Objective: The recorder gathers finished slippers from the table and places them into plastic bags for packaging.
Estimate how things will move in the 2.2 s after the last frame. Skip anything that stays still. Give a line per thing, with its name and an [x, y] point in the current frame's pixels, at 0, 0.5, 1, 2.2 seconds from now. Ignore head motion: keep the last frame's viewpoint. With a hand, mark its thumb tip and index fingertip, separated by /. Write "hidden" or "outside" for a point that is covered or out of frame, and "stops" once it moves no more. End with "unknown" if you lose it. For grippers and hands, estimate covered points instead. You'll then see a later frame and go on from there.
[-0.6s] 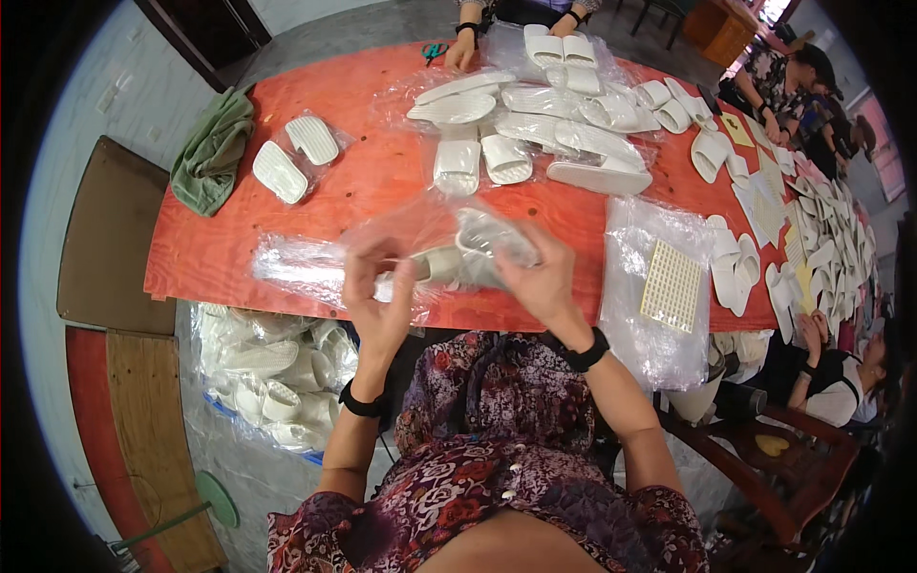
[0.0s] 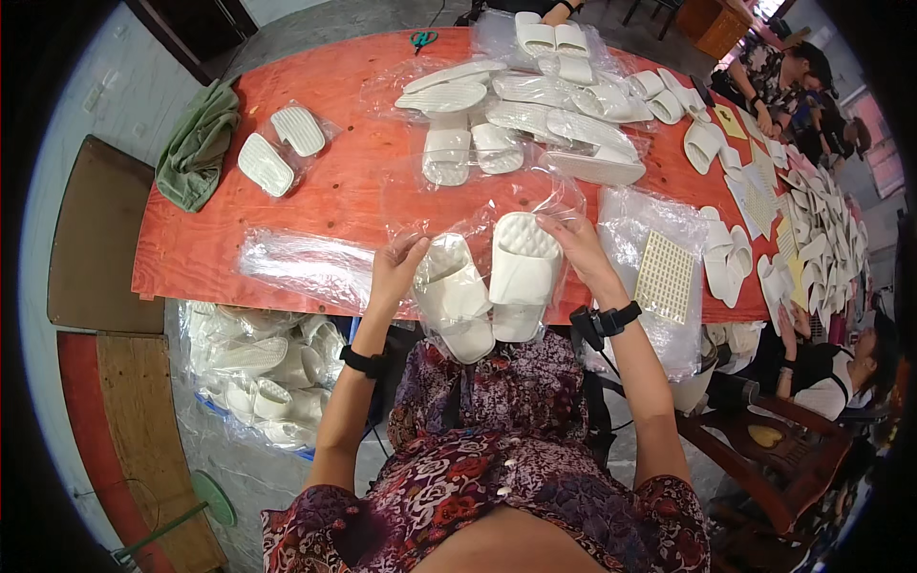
clear plastic bag: [484, 244] [501, 207] [537, 163] [493, 292]
white slipper: [453, 297] [467, 285] stops
white slipper: [523, 276] [523, 260] [513, 252] [513, 252]
left hand: [427, 242]/[432, 237] [437, 180]/[440, 172] [446, 151]/[452, 141] [431, 212]/[418, 196]
right hand: [541, 218]/[534, 214] [567, 172]/[558, 170] [639, 156]/[621, 146] [569, 218]/[568, 224]

